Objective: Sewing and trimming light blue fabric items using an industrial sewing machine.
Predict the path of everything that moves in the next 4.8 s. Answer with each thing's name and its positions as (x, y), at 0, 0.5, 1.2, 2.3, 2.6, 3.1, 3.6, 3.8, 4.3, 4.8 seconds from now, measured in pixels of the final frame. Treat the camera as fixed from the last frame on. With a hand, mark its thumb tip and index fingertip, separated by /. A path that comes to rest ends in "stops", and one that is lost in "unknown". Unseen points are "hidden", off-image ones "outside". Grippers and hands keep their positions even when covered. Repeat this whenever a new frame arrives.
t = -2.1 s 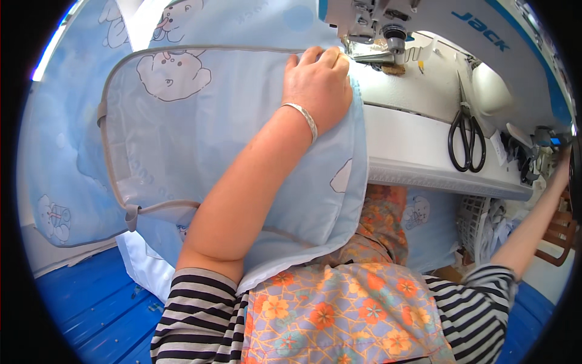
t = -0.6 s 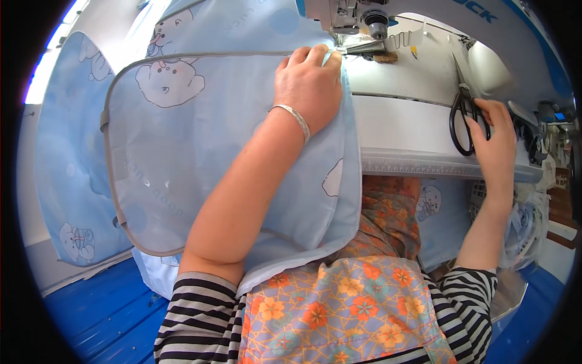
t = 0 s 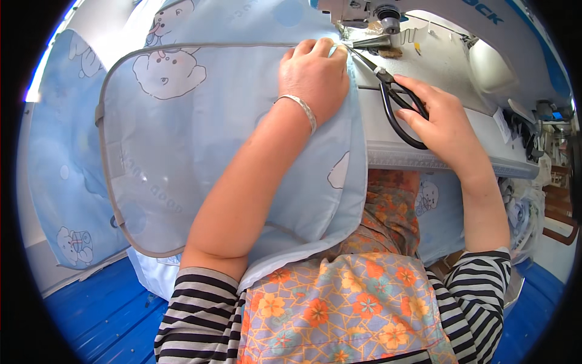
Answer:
black-handled scissors: (391, 89) (391, 87) (391, 87) (388, 89) (390, 85) (453, 113) (471, 106) stops
light blue bear-print fabric cover: (223, 146) (227, 139) (226, 139) (224, 135) (225, 138) (234, 137) (237, 128) (234, 119) (239, 133) (241, 131)
left hand: (340, 67)/(339, 56) (342, 66)/(342, 57) (337, 64)/(338, 52) (339, 66)/(339, 53) (341, 66)/(339, 55) (339, 64)/(339, 52) (325, 59)/(331, 47) (317, 59)/(327, 48) (332, 72)/(343, 56) (330, 77)/(347, 64)
right hand: (409, 112)/(399, 78) (407, 102)/(398, 76) (406, 105)/(400, 78) (402, 113)/(398, 82) (403, 106)/(397, 79) (461, 136)/(461, 108) (362, 170)/(342, 154) (341, 181)/(329, 166) (348, 194)/(338, 177) (350, 187)/(337, 169)

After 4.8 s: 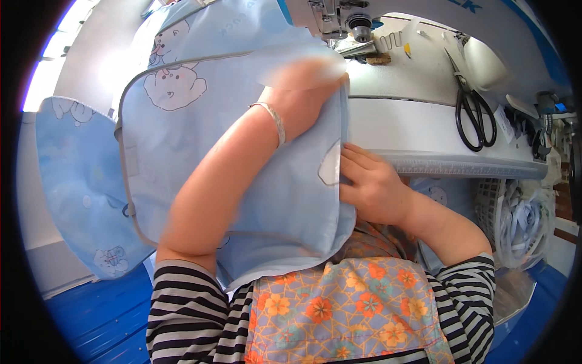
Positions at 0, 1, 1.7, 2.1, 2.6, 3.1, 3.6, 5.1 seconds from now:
light blue bear-print fabric cover: (227, 155) (206, 162) (216, 125) (225, 81) (239, 110) (237, 124) (229, 143) (220, 133)
gray fabric strap: hidden hidden hidden hidden hidden hidden (304, 172) (259, 41)
left hand: (317, 86)/(334, 70) (184, 103)/(168, 79) (104, 71)/(99, 67) (125, 1)/outside (184, 28)/(192, 8) (260, 123)/(270, 88) (311, 160)/(309, 159) (322, 75)/(329, 61)
right hand: (341, 196)/(328, 180) (343, 178)/(325, 165) (313, 210)/(304, 190) (309, 202)/(302, 180) (324, 218)/(314, 201) (512, 185)/(514, 188) (383, 172)/(382, 165) (350, 66)/(338, 53)

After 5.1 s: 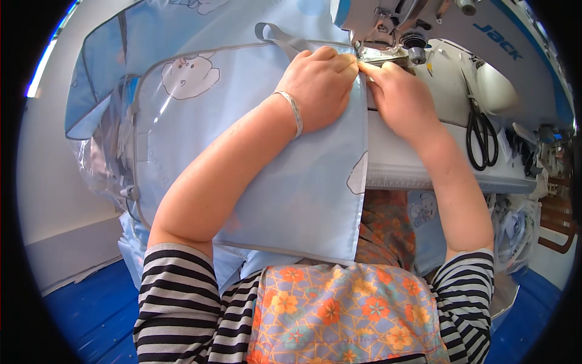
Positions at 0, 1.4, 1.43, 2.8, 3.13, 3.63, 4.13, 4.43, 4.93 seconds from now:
light blue bear-print fabric cover: (232, 136) (250, 132) (250, 131) (236, 154) (219, 142) (224, 96) (185, 125) (210, 118) (216, 108)
gray fabric strap: (280, 40) (276, 27) (276, 26) (276, 6) stops
left hand: (344, 86)/(352, 72) (341, 79)/(349, 63) (341, 80)/(349, 64) (141, 203)/(132, 208) (73, 201)/(72, 195) (123, 48)/(122, 44) (344, 144)/(364, 99) (346, 146)/(353, 104) (353, 137)/(357, 97)
right hand: (372, 81)/(361, 66) (351, 206)/(342, 193) (350, 202)/(341, 189) (383, 124)/(380, 115) (371, 131)/(369, 114) (346, 162)/(339, 143) (340, 190)/(329, 181) (347, 198)/(336, 192) (354, 178)/(344, 170)

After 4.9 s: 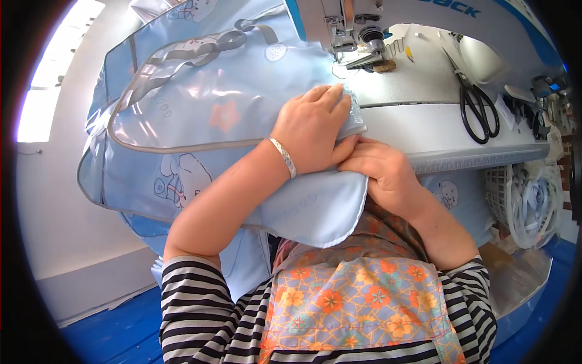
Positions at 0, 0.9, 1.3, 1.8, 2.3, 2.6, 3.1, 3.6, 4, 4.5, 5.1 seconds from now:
light blue bear-print fabric cover: (218, 132) (207, 133) (210, 137) (213, 132) (225, 126) (228, 128) (224, 124) (224, 120) (222, 115) (220, 114) (214, 116)
gray fabric strap: (256, 24) (253, 11) (274, 34) (315, 45) (309, 55) (309, 59) (307, 56) (305, 55) (302, 52) (303, 50) hidden
left hand: (349, 137)/(345, 98) (292, 47)/(289, 38) (294, 62)/(305, 51) (333, 89)/(337, 79) (336, 106)/(341, 88) (339, 108)/(344, 89) (335, 101)/(337, 89) (332, 97)/(337, 81) (329, 92)/(332, 75) (330, 98)/(331, 73) (322, 101)/(321, 76)
right hand: (355, 174)/(343, 168) (368, 126)/(349, 114) (369, 118)/(353, 105) (350, 83)/(349, 79) (353, 82)/(357, 83) (374, 151)/(357, 140) (367, 91)/(346, 83) (366, 89)/(344, 82) (369, 88)/(350, 78) (361, 104)/(343, 93) (363, 101)/(341, 88)

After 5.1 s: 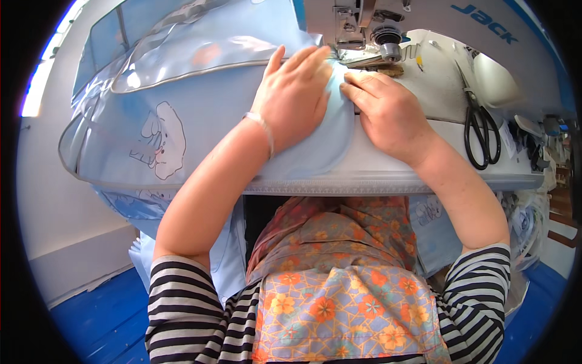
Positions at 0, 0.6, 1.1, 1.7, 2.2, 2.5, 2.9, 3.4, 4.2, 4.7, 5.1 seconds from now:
light blue bear-print fabric cover: (205, 96) (195, 111) (175, 115) (185, 127) (184, 139) (173, 160) (202, 194) (206, 180) (220, 141) (224, 133) (208, 128)
left hand: (323, 97)/(327, 70) (240, 173)/(258, 145) (238, 133)/(252, 106) (305, 141)/(309, 119) (322, 104)/(320, 102) (313, 71)/(309, 70) (326, 121)/(326, 109) (332, 99)/(328, 86) (289, 78)/(322, 62) (257, 67)/(277, 38) (136, 155)/(100, 151)
right hand: (366, 104)/(345, 86) (362, 113)/(341, 98) (357, 106)/(333, 86) (355, 102)/(339, 77) (346, 164)/(341, 142) (287, 183)/(277, 147) (351, 224)/(346, 187) (382, 192)/(370, 170) (354, 159)/(340, 137) (345, 207)/(348, 165) (297, 240)/(287, 222)

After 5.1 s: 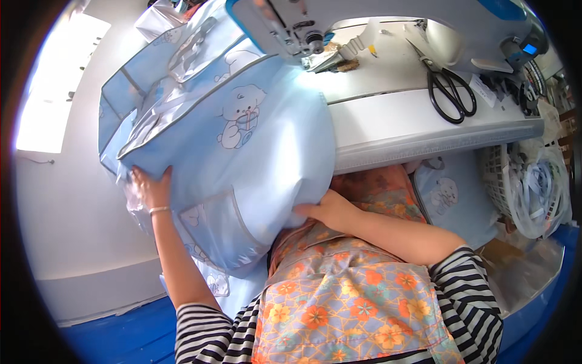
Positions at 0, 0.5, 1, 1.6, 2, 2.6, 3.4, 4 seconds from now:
light blue bear-print fabric cover: (223, 136) (232, 148) (233, 142) (221, 110) (206, 133) (245, 142) (252, 148) (252, 148)
left hand: (166, 166)/(134, 163) (173, 122)/(153, 118) (172, 109)/(151, 109) (193, 84)/(180, 64) (283, 179)/(282, 146) (332, 188)/(338, 153) (319, 179)/(325, 152) (324, 178)/(334, 152)
right hand: (297, 214)/(290, 203) (324, 221)/(318, 210) (347, 186)/(326, 179) (346, 133)/(328, 127) (344, 123)/(322, 114) (412, 124)/(402, 110) (517, 182)/(514, 185) (527, 182)/(525, 183)

